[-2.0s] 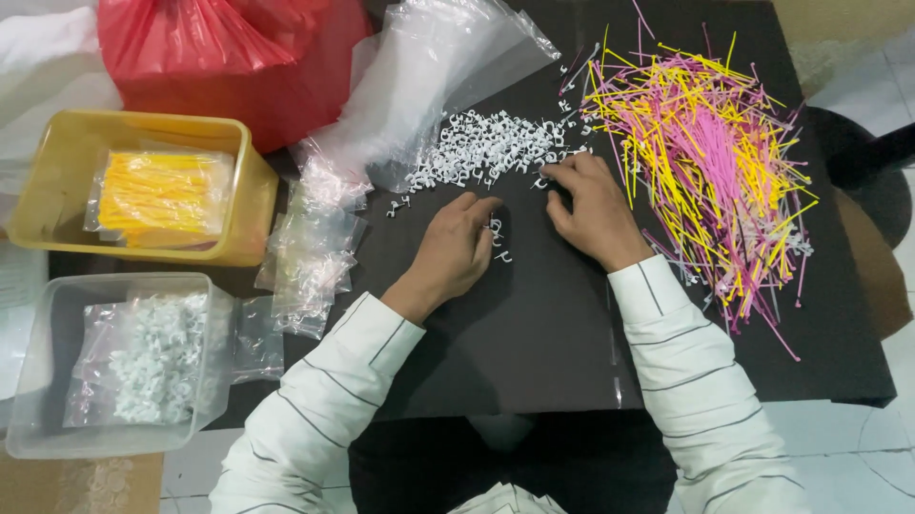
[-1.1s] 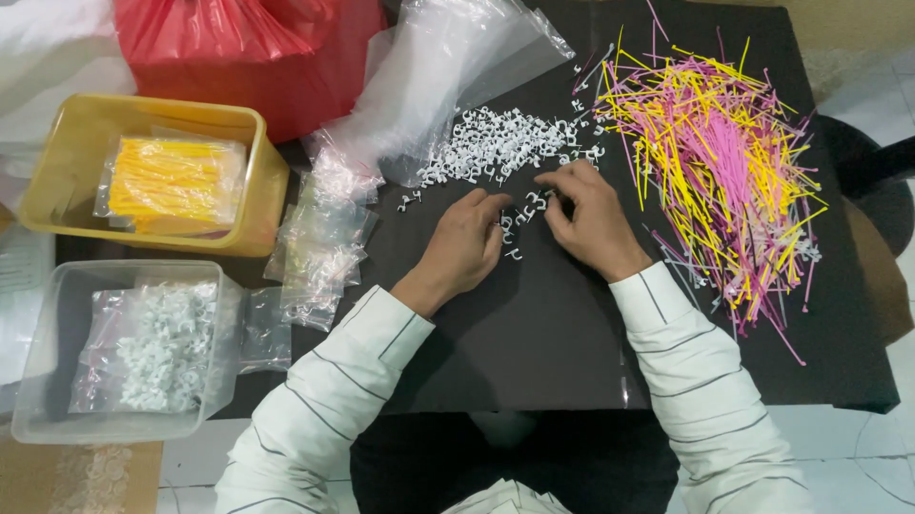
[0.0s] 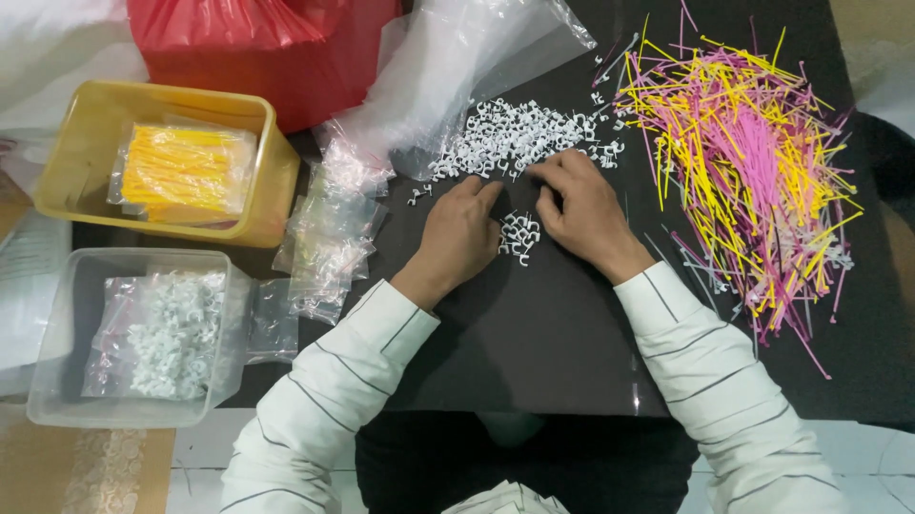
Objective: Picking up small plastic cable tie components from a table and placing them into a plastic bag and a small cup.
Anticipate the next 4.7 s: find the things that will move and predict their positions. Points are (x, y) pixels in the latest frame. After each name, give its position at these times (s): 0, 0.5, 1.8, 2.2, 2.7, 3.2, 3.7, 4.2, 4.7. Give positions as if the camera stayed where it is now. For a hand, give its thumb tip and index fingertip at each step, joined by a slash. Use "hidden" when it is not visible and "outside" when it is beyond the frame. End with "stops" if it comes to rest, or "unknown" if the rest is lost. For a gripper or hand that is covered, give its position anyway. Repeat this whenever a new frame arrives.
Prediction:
left hand: (484, 220)/(495, 184) (472, 210)/(480, 170) (479, 217)/(487, 206) (487, 222)/(501, 210) (476, 205)/(494, 167) (476, 208)/(489, 187) (477, 224)/(490, 200) (509, 272)/(499, 209) (510, 269)/(500, 201)
right hand: (546, 189)/(528, 170) (527, 185)/(513, 161) (546, 192)/(528, 182) (559, 187)/(534, 167) (546, 192)/(518, 178) (550, 189)/(529, 177) (561, 214)/(546, 187) (545, 269)/(525, 202) (551, 266)/(533, 207)

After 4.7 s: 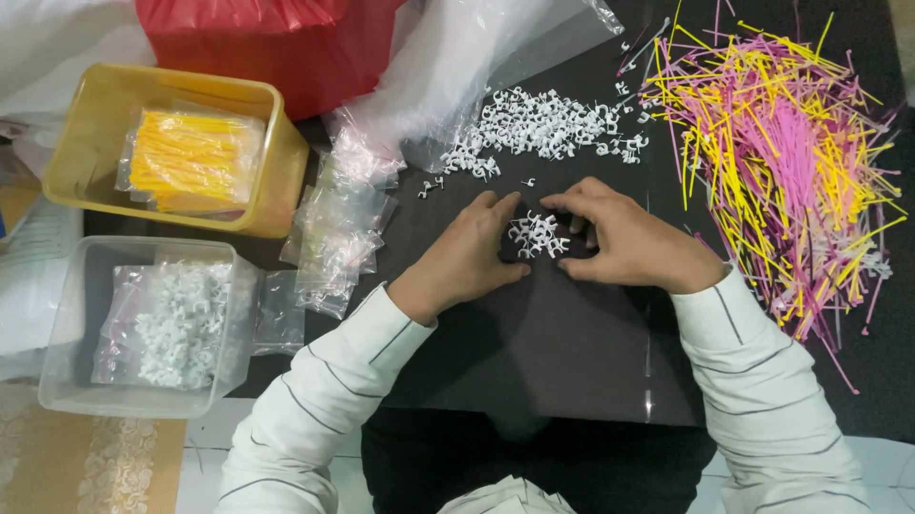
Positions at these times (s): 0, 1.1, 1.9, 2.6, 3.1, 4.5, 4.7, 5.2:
left hand: (521, 268)/(513, 197) (468, 203)/(477, 189) (486, 215)/(504, 191) (493, 209)/(509, 188) (489, 212)/(510, 184) (539, 276)/(529, 203) (539, 260)/(534, 212) (551, 255)/(540, 208)
right hand: (564, 267)/(548, 203) (570, 197)/(541, 172) (568, 199)/(537, 177) (558, 204)/(530, 179) (545, 223)/(516, 197) (562, 271)/(544, 197) (553, 257)/(541, 204) (552, 245)/(537, 199)

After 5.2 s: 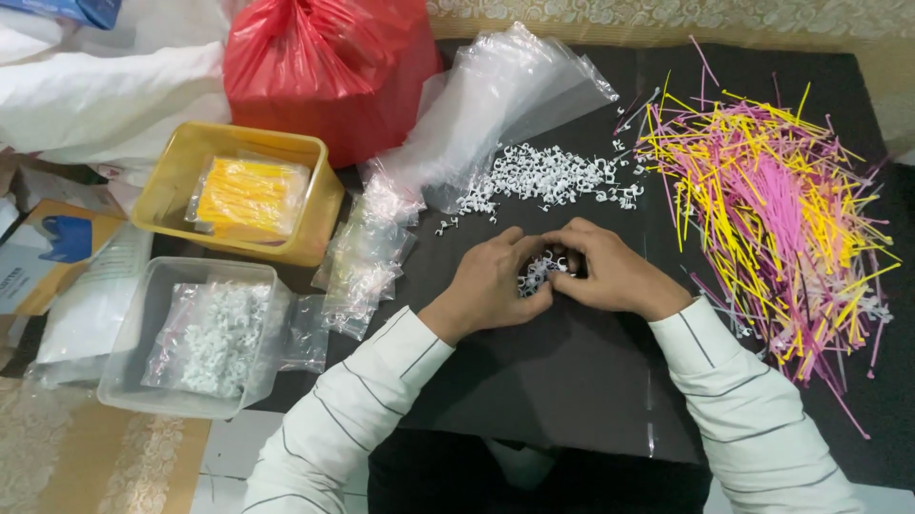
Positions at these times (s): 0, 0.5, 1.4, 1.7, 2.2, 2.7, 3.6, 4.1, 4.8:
small clear plastic bag: hidden hidden hidden hidden (513, 219) (513, 214) (523, 234) (521, 241) (514, 237)
left hand: (552, 287)/(543, 245) (556, 289)/(549, 264) (423, 248)/(422, 226) (366, 238)/(367, 218) (522, 243)/(525, 165) (524, 235)/(517, 178) (542, 255)/(535, 196) (535, 256)/(539, 214) (527, 248)/(524, 206)
right hand: (555, 279)/(542, 239) (548, 268)/(541, 241) (437, 269)/(445, 260) (389, 265)/(397, 279) (525, 214)/(518, 212) (534, 212)/(528, 208) (538, 217)/(534, 217) (540, 226)/(539, 218) (531, 236)/(520, 225)

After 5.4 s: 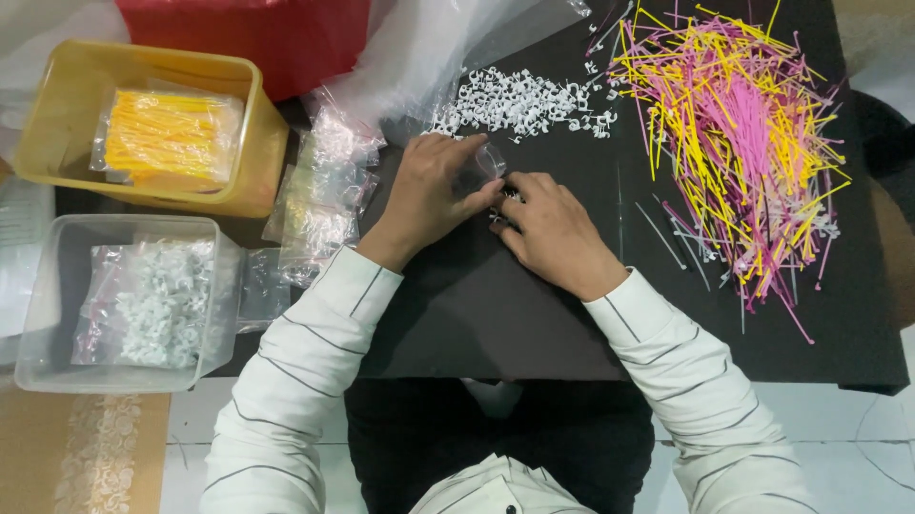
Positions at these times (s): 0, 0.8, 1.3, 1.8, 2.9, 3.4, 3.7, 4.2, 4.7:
small bunch of white plastic clips: (502, 216) (513, 218) (531, 221) (531, 221) hidden (518, 217) (518, 222) (535, 234) (535, 234)
left hand: (494, 186)/(483, 137) (500, 196)/(492, 147) (504, 198)/(496, 152) (512, 198)/(503, 149) (507, 173)/(496, 129) (511, 189)/(501, 133) stops
right hand: (497, 228)/(499, 208) (519, 207)/(508, 199) (525, 175)/(524, 150) (503, 164)/(497, 139) (497, 212)/(499, 208) (532, 238)/(514, 215) (528, 217)/(515, 212) (537, 167)/(532, 145) (544, 153)/(532, 137)

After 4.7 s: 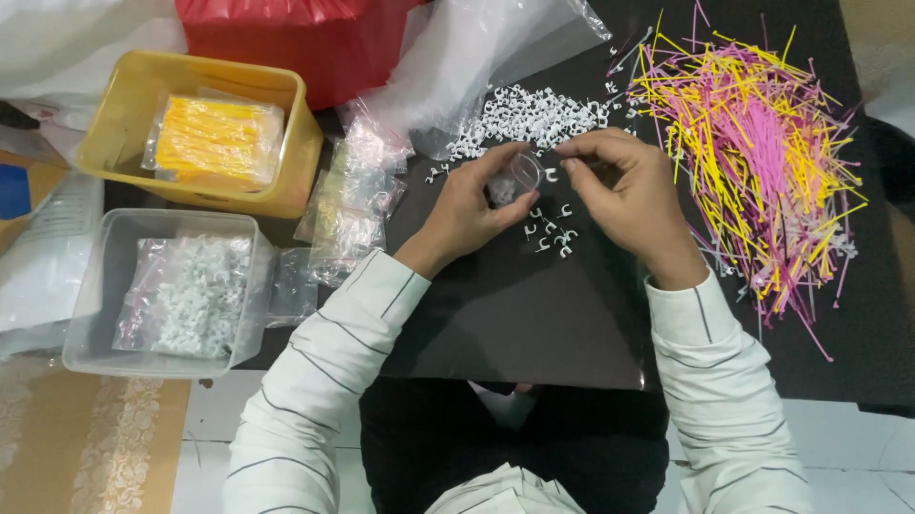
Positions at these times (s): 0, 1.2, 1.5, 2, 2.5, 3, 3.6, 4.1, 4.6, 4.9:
left hand: (536, 199)/(530, 143) (536, 200)/(530, 143) (539, 202)/(532, 145) (539, 199)/(532, 144) (526, 184)/(514, 131) (543, 203)/(538, 150) stops
right hand: (568, 164)/(557, 149) (543, 228)/(541, 223) (561, 195)/(560, 177) (591, 167)/(578, 159) (539, 208)/(531, 198) (555, 237)/(545, 228) (572, 186)/(563, 177) (575, 237)/(565, 177) (551, 226)/(544, 214) (554, 217)/(543, 210)

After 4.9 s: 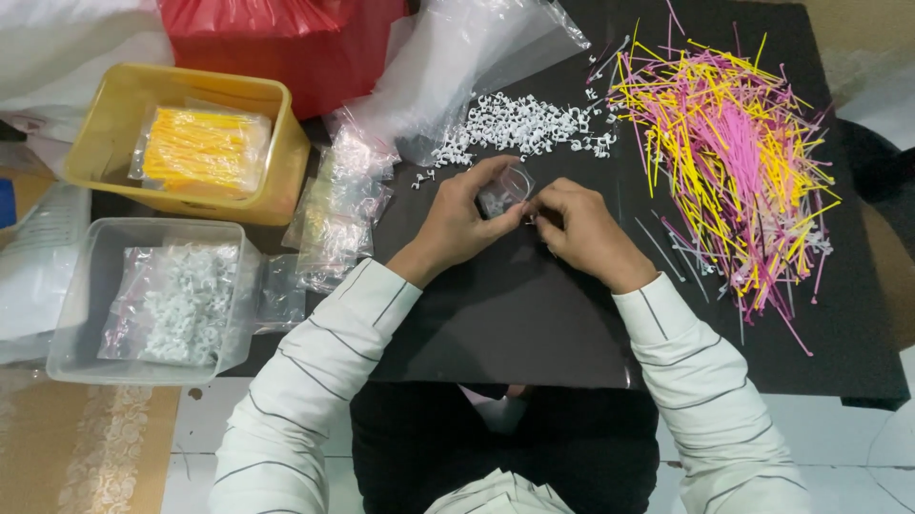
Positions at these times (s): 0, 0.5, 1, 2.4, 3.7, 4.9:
small bunch of white plastic clips: (532, 217) (509, 202) (493, 186) (497, 204) (498, 197) (502, 211)
left hand: (524, 210)/(518, 159) (533, 216)/(528, 164) (516, 185)/(504, 145) (525, 212)/(521, 161) (525, 205)/(517, 156) (536, 221)/(533, 169)
right hand: (538, 219)/(527, 213) (534, 183)/(532, 169) (546, 261)/(534, 204) (549, 232)/(532, 223) (524, 252)/(525, 232) (568, 176)/(569, 159)

